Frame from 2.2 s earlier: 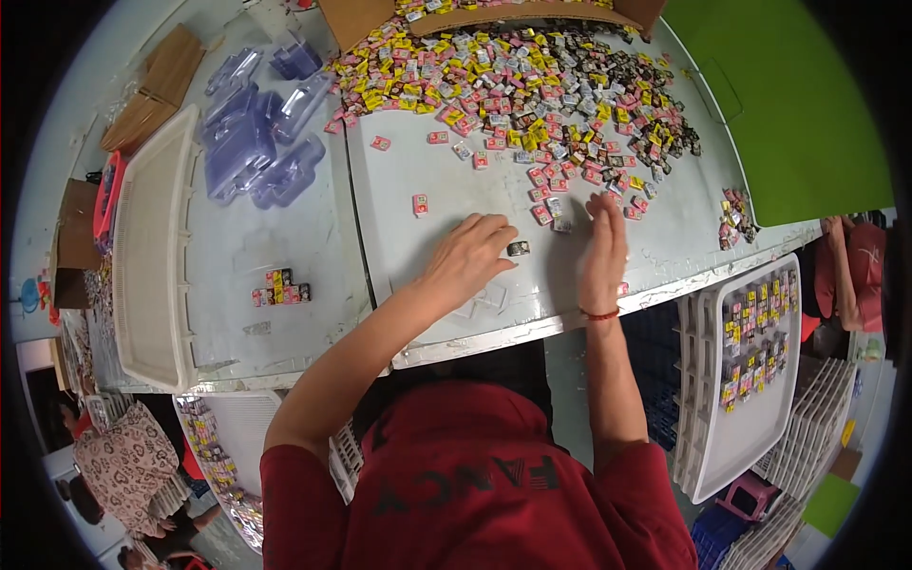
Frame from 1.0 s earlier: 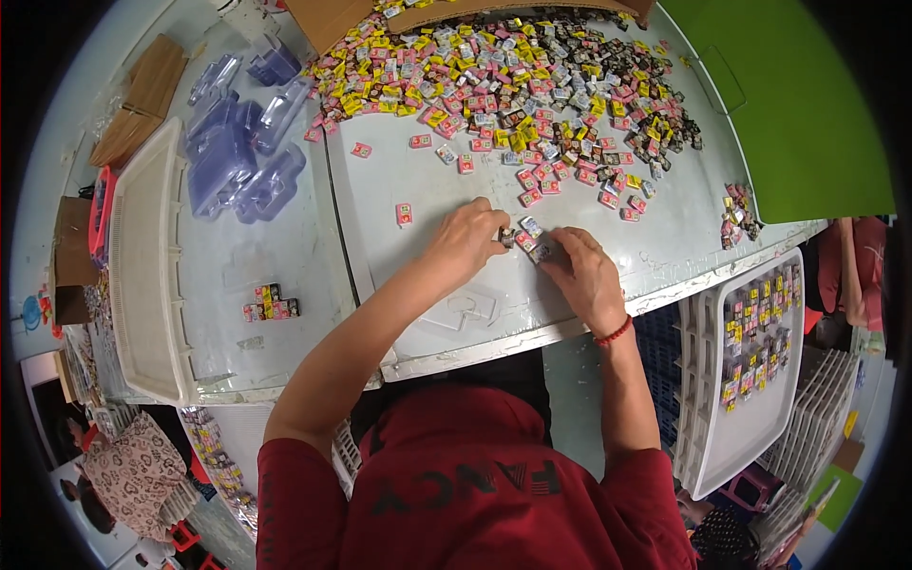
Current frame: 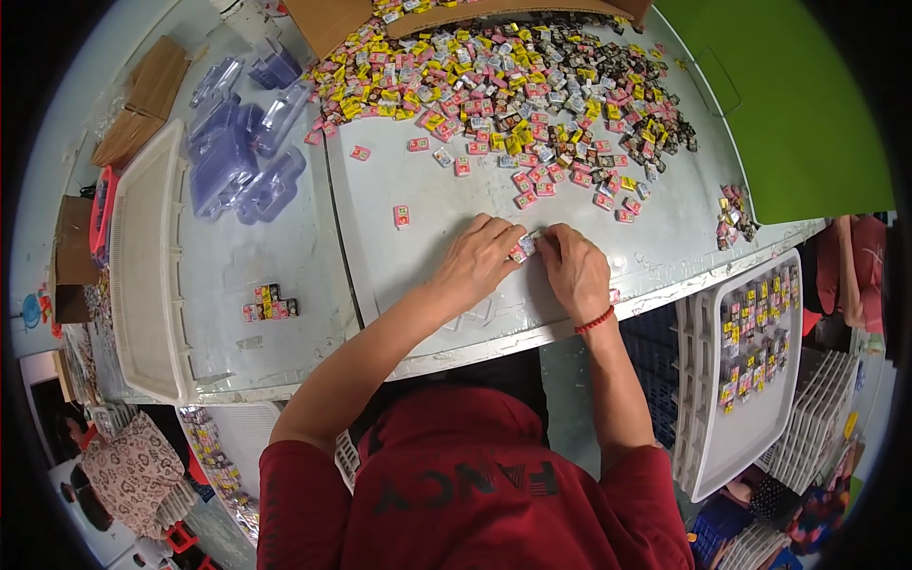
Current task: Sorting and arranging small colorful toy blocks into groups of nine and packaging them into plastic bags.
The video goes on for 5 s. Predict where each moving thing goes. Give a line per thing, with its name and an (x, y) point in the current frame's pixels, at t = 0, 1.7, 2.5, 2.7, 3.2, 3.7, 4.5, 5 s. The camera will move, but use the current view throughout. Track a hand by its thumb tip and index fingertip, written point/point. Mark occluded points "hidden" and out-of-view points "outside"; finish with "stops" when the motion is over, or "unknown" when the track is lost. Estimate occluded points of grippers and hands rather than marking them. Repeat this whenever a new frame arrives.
large cardboard box: (470, 11) (470, 11) (470, 11) (470, 11) (470, 11) (470, 11) (470, 11) outside
heap of colorful blocks: (506, 88) (506, 88) (506, 88) (506, 88) (506, 88) (506, 99) (487, 115) (486, 125)
black toy block: hidden hidden hidden (475, 202) (469, 267) stops
pink toy block: (517, 254) (496, 265) stops
white and blue toy block: (527, 245) (509, 261) stops
white and blue toy block: (537, 237) (521, 256) stops
yellow toy block: hidden hidden (634, 208) (636, 210) (533, 253) stops
left hand: (513, 266)/(521, 232) (580, 189)/(585, 173) (573, 174)/(573, 163) (490, 215)/(486, 191) (476, 272)/(475, 246) (461, 121)/(445, 63) (429, 35)/(419, 6) outside
right hand: (543, 240)/(551, 236) (633, 206)/(628, 189) (639, 208)/(638, 196) (632, 213)/(633, 198) (542, 240)/(549, 229) (468, 102)/(483, 68) (536, 15)/outside (536, 15)/(541, 3)

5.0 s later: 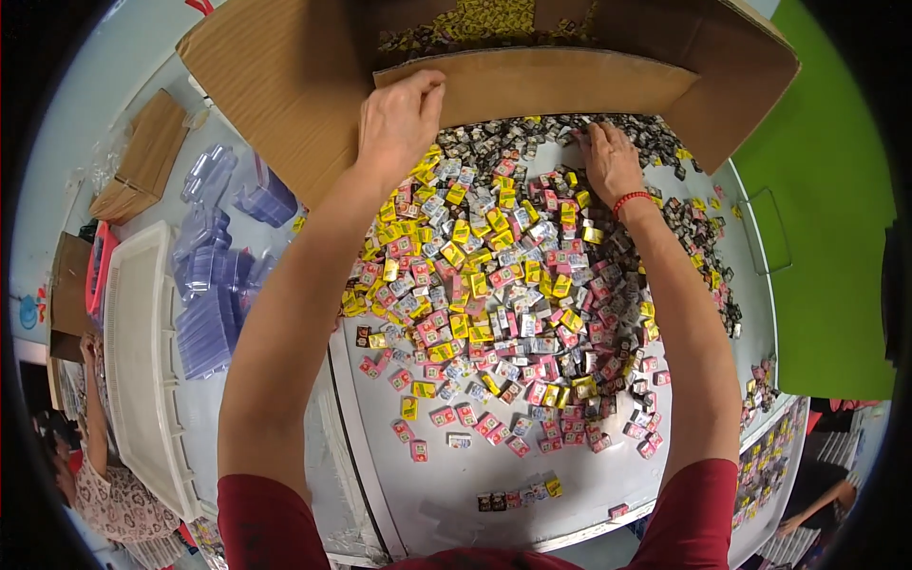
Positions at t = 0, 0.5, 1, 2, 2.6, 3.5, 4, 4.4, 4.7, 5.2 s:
large cardboard box: (496, 60) (490, 63) (478, 41) (478, 41) (478, 41) (478, 41) (478, 41) (478, 41) (478, 41) (507, 62)
heap of colorful blocks: (513, 278) (509, 284) (510, 286) (499, 216) (502, 226) (489, 246) (505, 261) (496, 264) (501, 261) (525, 241)
left hand: (441, 90)/(437, 85) (443, 148)/(439, 138) (471, 199)/(468, 195) (450, 49)/(468, 61) (443, 82)/(441, 89) (456, 122)/(443, 107) (388, 137)/(388, 138) (378, 191)/(370, 189) (409, 171)/(383, 148) (432, 70)/(408, 62)
right hand: (587, 142)/(594, 123) (501, 152)/(508, 124) (554, 151)/(549, 129) (521, 59)/(512, 64) (570, 68)/(563, 79) (523, 97)/(523, 81) (545, 126)/(547, 116) (535, 157)/(538, 135) (539, 150)/(539, 131) (513, 170)/(510, 149)

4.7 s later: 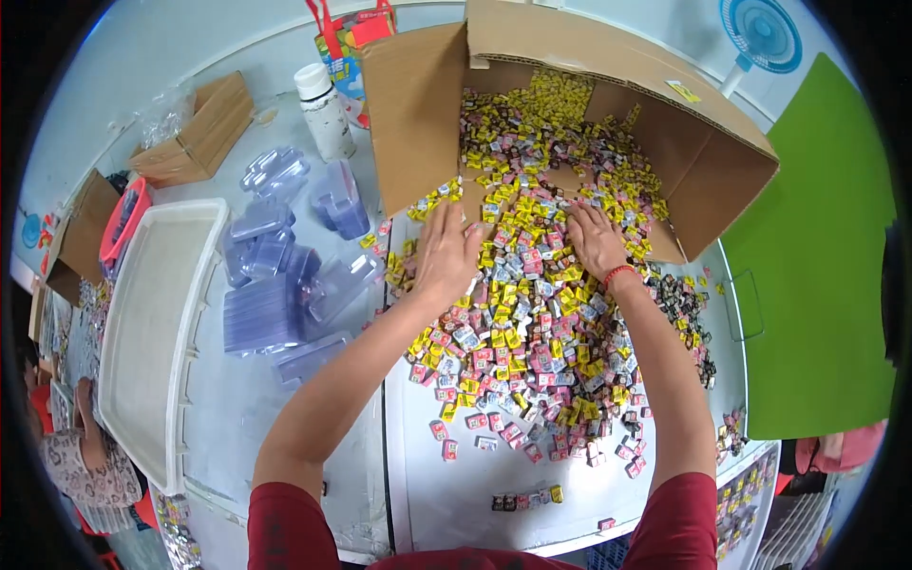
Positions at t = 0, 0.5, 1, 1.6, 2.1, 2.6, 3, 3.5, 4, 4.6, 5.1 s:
clear plastic blister tray: (472, 531) (472, 531) (472, 531) (472, 531) (472, 531) (472, 531) (472, 531) (472, 531) (476, 529) (462, 506) (460, 496)
large cardboard box: (567, 125) (557, 139) (550, 140) (553, 138) (690, 408) stops
heap of colorful blocks: (530, 311) (547, 306) (534, 299) (539, 312) (542, 308) (539, 321) (536, 318) (549, 334) stops
left hand: (475, 226)/(454, 201) (488, 137)/(468, 124) (516, 151)/(503, 135) (546, 146)/(546, 140) (568, 192)/(573, 206) (527, 244)/(528, 241) (494, 285)/(500, 279) (414, 346)/(427, 334) (457, 517)/(457, 497) (450, 523)/(444, 497) (442, 533)/(445, 489)
right hand: (570, 226)/(571, 210) (551, 240)/(550, 222) (564, 238)/(560, 221) (588, 171)/(591, 162) (597, 202)/(584, 197) (575, 254)/(566, 241) (596, 287)/(584, 278) (593, 329)/(582, 312) (558, 495)/(558, 484) (567, 493)/(570, 478) (559, 507)/(564, 494)

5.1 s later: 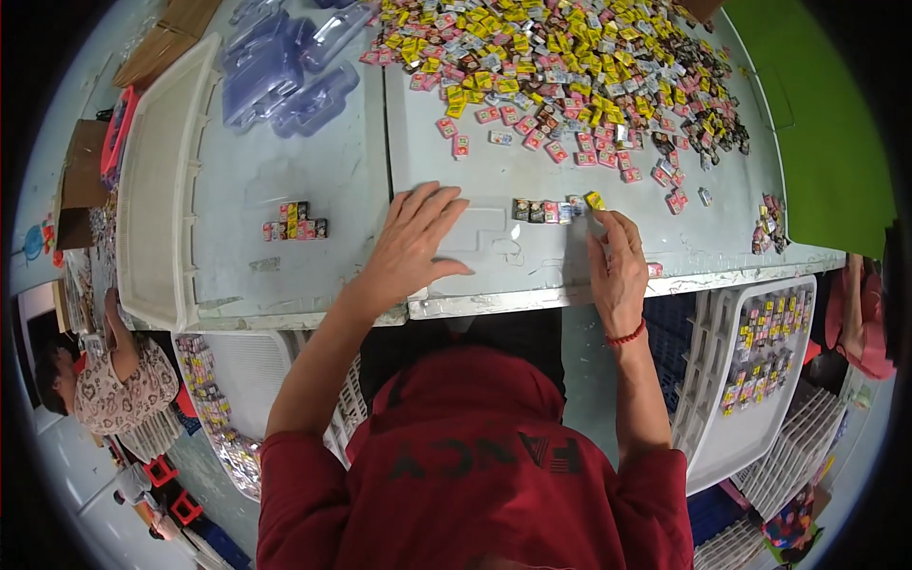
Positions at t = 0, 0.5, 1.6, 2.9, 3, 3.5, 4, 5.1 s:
clear plastic blister tray: (482, 232) (493, 243) (491, 254) stops
pink toy block: (550, 212) (550, 212) (567, 212) (566, 204) (566, 199) (518, 218) (464, 242) hidden
white and blue toy block: (564, 212) (564, 212) (578, 210) hidden hidden (474, 245) (493, 225) (464, 225)
white and blue toy block: (577, 205) (577, 205) (595, 207) hidden hidden hidden hidden (472, 237)
yellow toy block: (594, 201) (600, 200) hidden hidden hidden hidden hidden (505, 214)
left hand: (463, 276)/(461, 206) (495, 259)/(485, 198) (544, 225)/(560, 196) (545, 212)/(561, 191) (549, 207)/(563, 187) (466, 269)/(465, 250) (451, 251)/(451, 236) (467, 236)/(463, 213)
right hand: (597, 238)/(600, 215) (612, 237)/(629, 205) (596, 222)/(592, 186) (583, 216)/(583, 189) (584, 210)/(585, 185) (493, 247)/(481, 223) (512, 237)/(498, 211) (512, 226)/(507, 208)

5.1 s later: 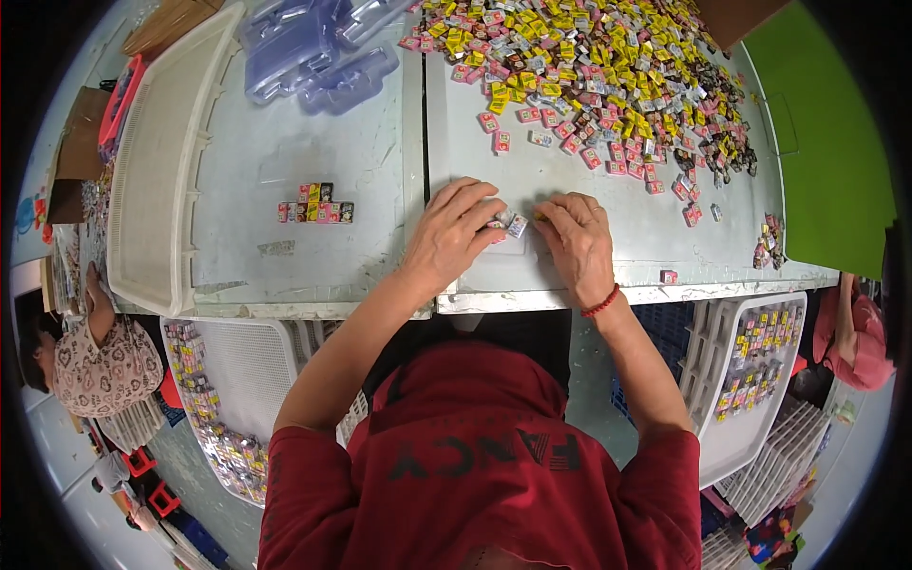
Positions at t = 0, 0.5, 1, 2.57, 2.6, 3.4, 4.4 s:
white and blue toy block: (517, 225) (517, 225) (521, 240) (530, 240) (530, 238) (540, 235) (551, 218)
left hand: (498, 232)/(498, 209) (497, 226)/(501, 214) (496, 258)/(497, 220) (524, 254)/(528, 219) (524, 253)/(528, 218) (524, 248)/(520, 231) (532, 268)/(527, 198)
right hand: (542, 226)/(541, 208) (540, 222)/(542, 211) (532, 237)/(539, 217) (556, 229)/(564, 221) stops

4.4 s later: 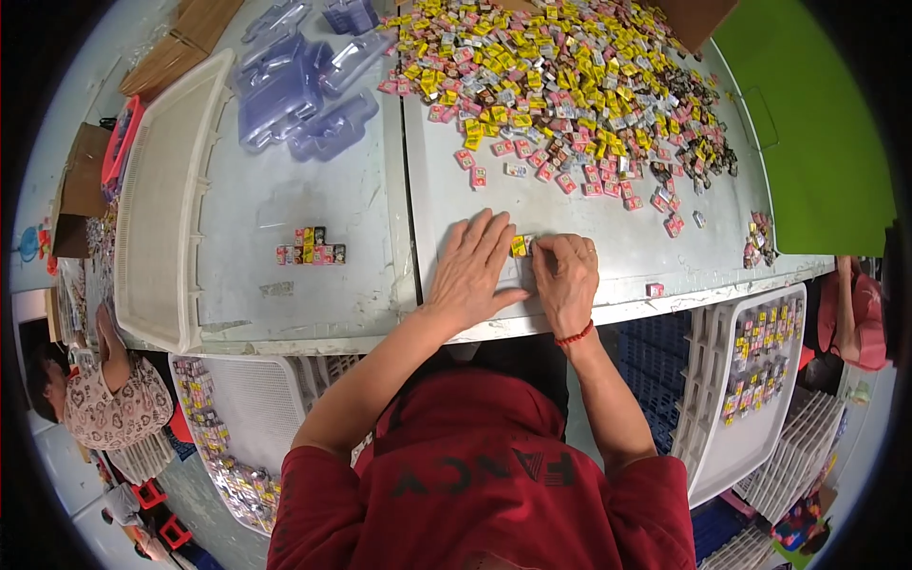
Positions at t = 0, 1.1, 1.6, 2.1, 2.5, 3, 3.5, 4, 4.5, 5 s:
yellow toy block: hidden hidden hidden hidden hidden hidden hidden hidden (469, 134) (517, 197)
left hand: (519, 295)/(508, 228) (524, 314)/(527, 256) (522, 292)/(522, 240) (519, 291)/(527, 238) (521, 291)/(526, 239) (521, 294)/(522, 235) (480, 195)/(485, 175) (471, 202)/(473, 184) (477, 209)/(472, 192) (488, 203)/(483, 180)
right hand: (540, 249)/(543, 245) (494, 114)/(503, 99) (543, 274)/(550, 261) (542, 263)/(551, 258) (536, 267)/(541, 257) (534, 268)/(535, 249) (521, 187)/(516, 167) (494, 163)/(492, 145) (472, 137)/(475, 125) (521, 202)/(523, 188)

